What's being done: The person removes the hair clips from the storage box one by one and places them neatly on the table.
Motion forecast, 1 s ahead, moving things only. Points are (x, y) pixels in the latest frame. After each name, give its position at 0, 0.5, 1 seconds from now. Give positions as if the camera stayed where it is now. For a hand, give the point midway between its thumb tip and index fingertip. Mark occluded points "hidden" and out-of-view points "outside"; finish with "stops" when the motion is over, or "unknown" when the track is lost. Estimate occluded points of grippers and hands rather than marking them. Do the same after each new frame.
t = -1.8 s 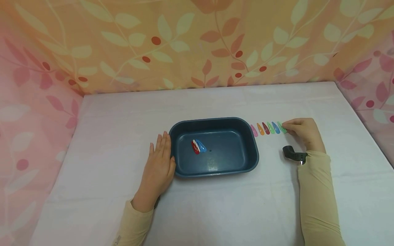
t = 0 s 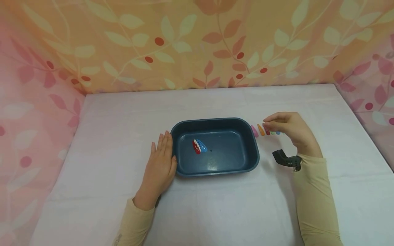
right hand: (265, 122) (253, 126) (237, 127)

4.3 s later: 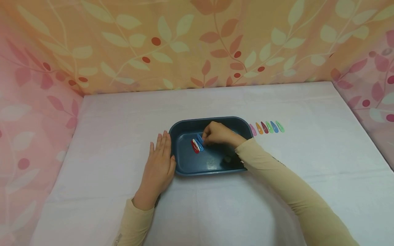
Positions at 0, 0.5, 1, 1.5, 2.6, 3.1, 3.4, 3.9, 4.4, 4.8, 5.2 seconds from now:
blue hair clip: (201, 140) (201, 139) (202, 138) (203, 134) (229, 128) (243, 125) (255, 119) (271, 116) (279, 116) (281, 118) (284, 119)
right hand: (203, 143) (203, 142) (204, 140) (205, 137) (231, 131) (245, 128) (257, 123) (273, 119) (281, 119) (285, 121) (288, 123)

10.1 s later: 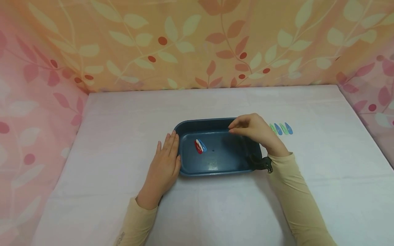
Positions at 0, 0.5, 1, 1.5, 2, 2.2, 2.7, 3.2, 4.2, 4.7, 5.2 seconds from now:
blue hair clip: (203, 146) (203, 146) (203, 146) (203, 146) (203, 145) (204, 145) (204, 144) (204, 143) (206, 139) (214, 137) (221, 133)
right hand: (229, 131) (212, 136) (205, 142) (205, 146) (204, 146) (204, 146) (205, 145) (205, 146) (208, 140) (215, 138) (222, 136)

